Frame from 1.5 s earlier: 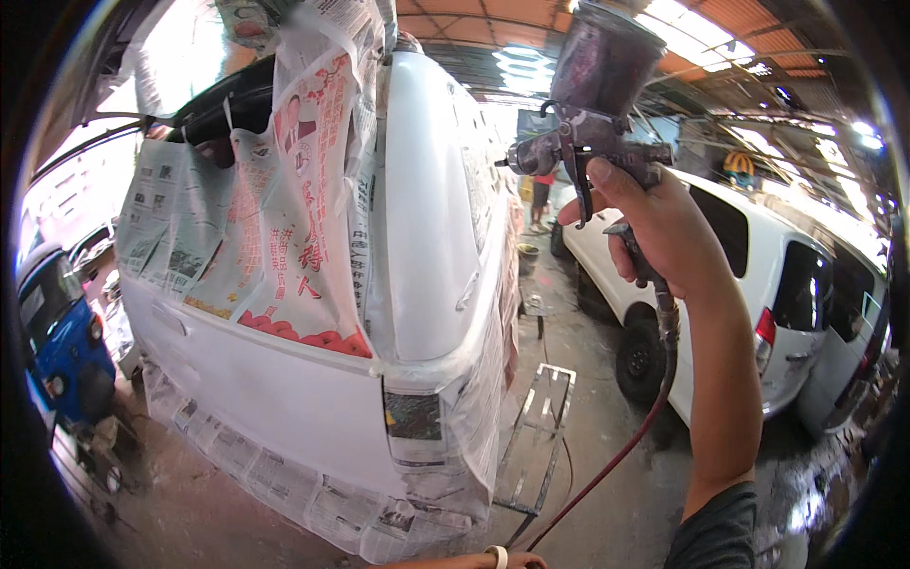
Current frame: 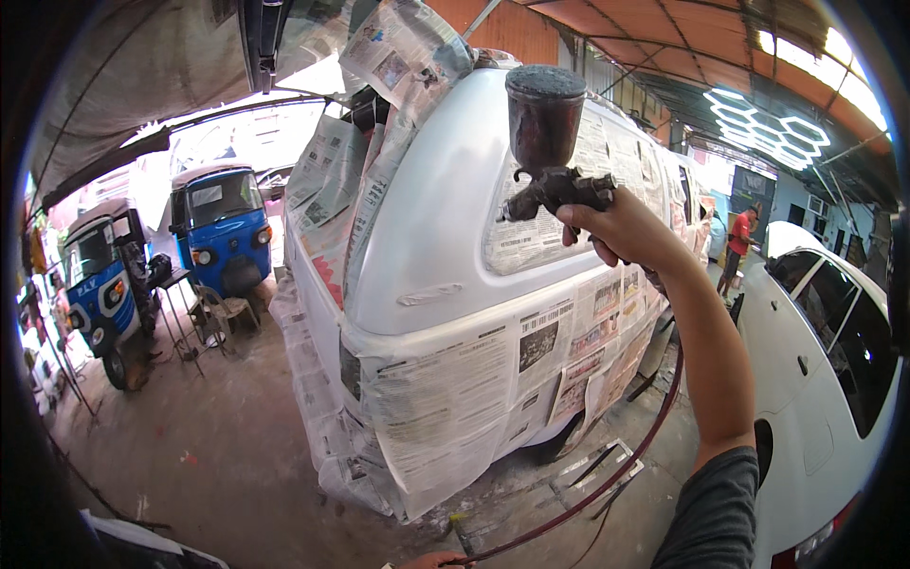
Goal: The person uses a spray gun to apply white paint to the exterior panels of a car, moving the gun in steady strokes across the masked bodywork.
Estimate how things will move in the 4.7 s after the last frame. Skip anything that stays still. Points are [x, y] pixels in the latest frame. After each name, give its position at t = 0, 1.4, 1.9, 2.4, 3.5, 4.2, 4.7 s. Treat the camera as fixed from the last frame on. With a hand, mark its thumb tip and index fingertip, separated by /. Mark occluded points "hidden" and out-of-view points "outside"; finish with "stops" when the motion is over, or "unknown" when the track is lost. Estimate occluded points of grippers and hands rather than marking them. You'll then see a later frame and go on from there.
paint spray gun with dark cup: [546, 168] [557, 225] [571, 244] [645, 242] [515, 328] [573, 299] [506, 283]
red air hose: [634, 455] [631, 443] [650, 465] [647, 469] [569, 547] [601, 534] [601, 523]
left hand: outside/[473, 563] [508, 565]/[509, 558] outside/[492, 568] outside/[487, 568] outside outside outside
right hand: [560, 211]/[573, 229] [577, 264]/[586, 262] [568, 277]/[570, 288] [632, 261]/[632, 268] [495, 375]/[513, 369] [545, 335]/[552, 338] [489, 338]/[503, 342]

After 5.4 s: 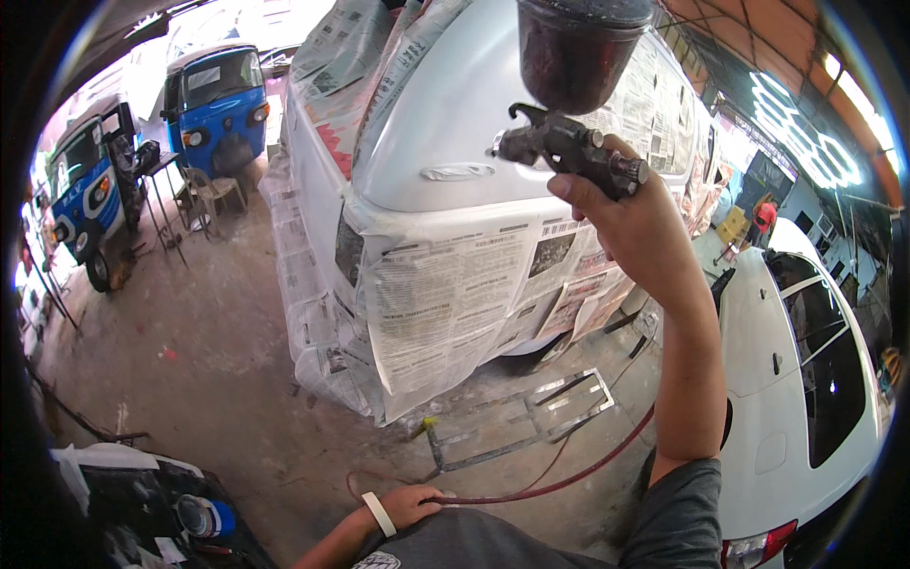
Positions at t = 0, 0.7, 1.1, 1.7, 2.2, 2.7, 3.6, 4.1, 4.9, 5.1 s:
paint spray gun with dark cup: [569, 114] [632, 14] [652, 65] [634, 186] [538, 234] [577, 233] [600, 507] [679, 494] [699, 391] [687, 378]
red air hose: [604, 459] [654, 396] [647, 402] [601, 448] [544, 473] [535, 478] [467, 494] [588, 504] [609, 434] [581, 438]
left hand: [438, 507]/[443, 500] [449, 504]/[454, 496] [453, 500]/[455, 494] [437, 500]/[437, 493] [413, 504]/[413, 499] [399, 505]/[398, 500] [437, 529]/[416, 525] [542, 503]/[518, 496] [573, 439]/[555, 442] [556, 445]/[539, 452]
right hand: [554, 177]/[575, 183] [613, 53]/[639, 92] [628, 103]/[639, 121] [611, 227]/[617, 229] [506, 298]/[535, 283] [538, 274]/[555, 270] [588, 531]/[593, 520] [662, 508]/[669, 495] [686, 412]/[686, 397] [681, 401]/[679, 383]

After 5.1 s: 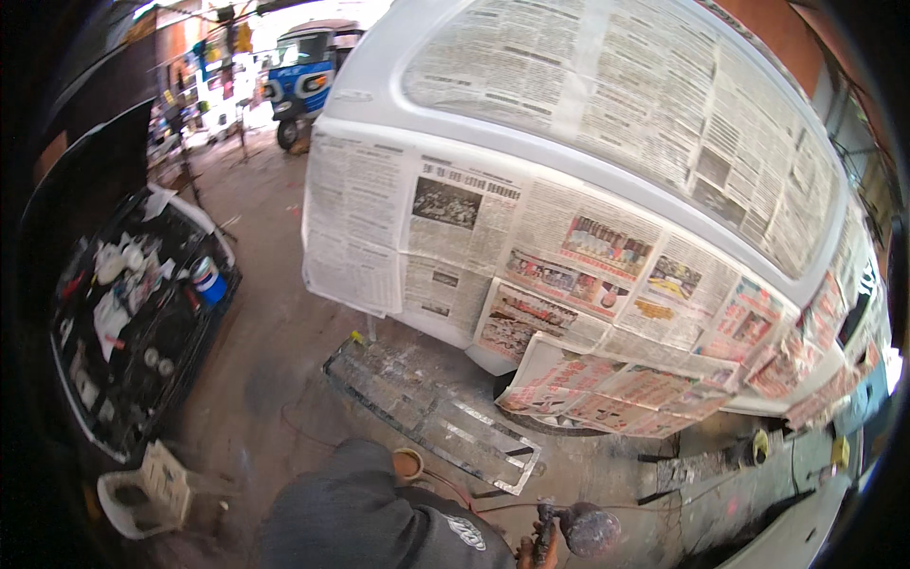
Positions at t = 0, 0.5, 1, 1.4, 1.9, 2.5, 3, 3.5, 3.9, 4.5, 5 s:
paint spray gun with dark cup: [566, 531] [619, 485] [668, 442] [757, 335] [730, 257] [604, 179] [493, 143] [663, 211] [745, 267] [792, 309] [809, 328]
red air hose: [458, 492] [545, 512] [566, 502] [594, 461] [571, 427] [521, 402] [476, 385] [546, 419] [584, 431] [631, 440] [662, 442]
left hand: [425, 467]/[414, 460] [443, 515]/[431, 515] [449, 520]/[439, 519] [470, 496]/[461, 498] [457, 482]/[448, 486] [418, 482]/[414, 483] [406, 488]/[397, 487] [444, 483]/[435, 487] [477, 478]/[469, 483] [521, 477]/[515, 477] [548, 473]/[539, 471]
right hand: [525, 544]/[548, 523] [591, 515]/[600, 490] [650, 468]/[648, 464] [742, 352]/[730, 353] [707, 269]/[704, 282] [575, 205]/[581, 214] [466, 176]/[481, 183] [634, 233]/[643, 245] [724, 282]/[724, 291] [774, 317]/[771, 323] [794, 330]/[790, 337]

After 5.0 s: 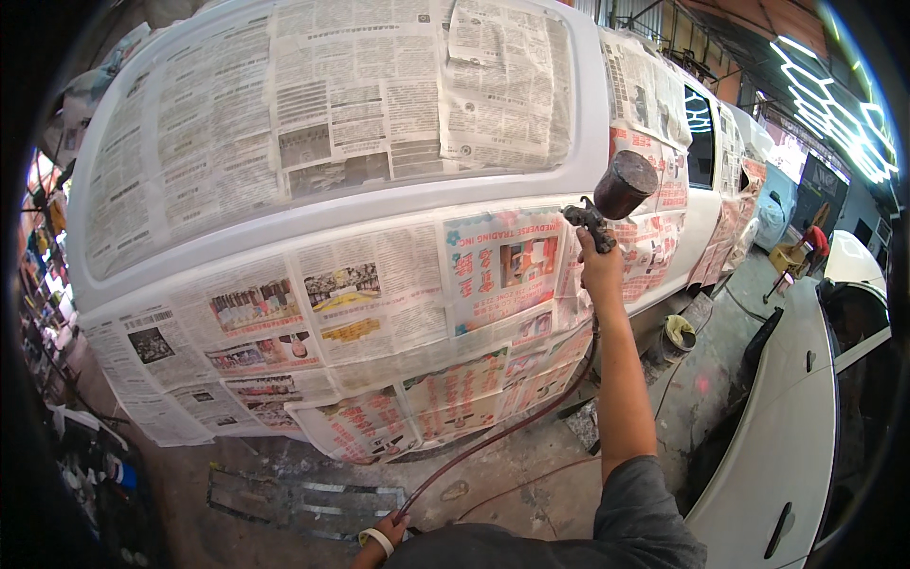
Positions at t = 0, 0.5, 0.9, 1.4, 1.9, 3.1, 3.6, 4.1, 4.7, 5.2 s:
paint spray gun with dark cup: [604, 212] [605, 172] [533, 163] [354, 166] [188, 204] [176, 201] [507, 163] [649, 206] [620, 210] [654, 204]
red air hose: [523, 422] [544, 409] [515, 430] [462, 444] [403, 447] [419, 442] [522, 444] [571, 421] [552, 426] [580, 399]
left hand: [407, 517]/[405, 515] [409, 515]/[408, 512] [387, 532]/[388, 528] [356, 555]/[360, 557] outside [334, 566]/[338, 566] [383, 548]/[384, 544] [458, 526]/[450, 523] [462, 517]/[454, 510] [508, 490]/[497, 489]
right hand: [576, 230]/[583, 239] [582, 186]/[587, 196] [508, 182]/[519, 196] [335, 200]/[363, 219] [178, 235]/[207, 244] [165, 240]/[194, 234] [482, 192]/[497, 203] [627, 223]/[628, 227] [603, 234]/[603, 236] [640, 223]/[639, 226]

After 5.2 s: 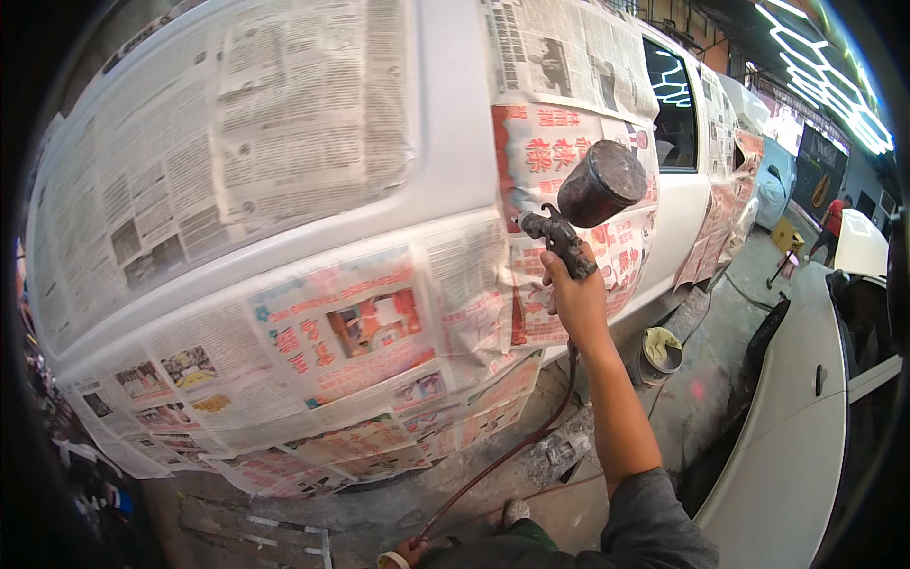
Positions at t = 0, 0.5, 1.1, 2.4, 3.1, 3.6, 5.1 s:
paint spray gun with dark cup: [572, 220] [613, 245] [592, 159] [580, 16] outside outside outside
red air hose: [520, 447] [559, 455] [589, 387] [594, 278] [617, 217] [588, 189] [625, 177]
left hand: [426, 545]/[421, 540] [460, 527]/[453, 526] [511, 480]/[503, 482] [545, 424]/[542, 427] [557, 394]/[549, 397] [564, 386]/[555, 387] [581, 385]/[570, 395]
right hand: [544, 256]/[549, 257] [615, 279]/[599, 274] [606, 202]/[596, 191] [582, 39]/[576, 56] [570, 3]/[567, 20] outside outside

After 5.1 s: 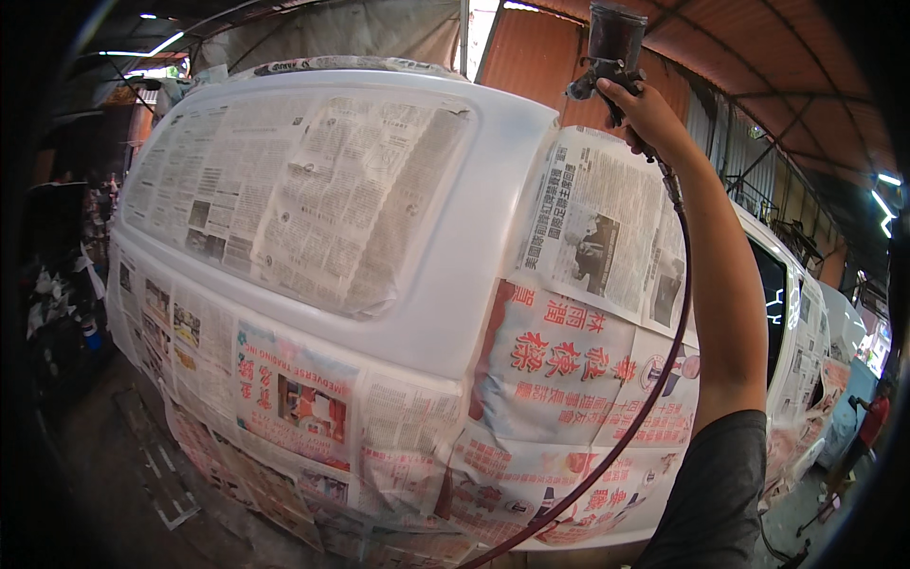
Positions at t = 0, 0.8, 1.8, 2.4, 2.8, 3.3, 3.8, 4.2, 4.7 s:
paint spray gun with dark cup: [609, 65] [522, 242] [464, 254] [503, 42] [444, 106] [392, 262] [409, 564] outside outside
red air hose: [647, 407] outside outside [588, 506] outside outside outside outside outside
right hand: [599, 83]/[610, 110] [535, 292]/[561, 303] [460, 301]/[500, 317] [479, 75]/[514, 89] [431, 142]/[469, 151] [370, 309]/[421, 319] outside outside outside

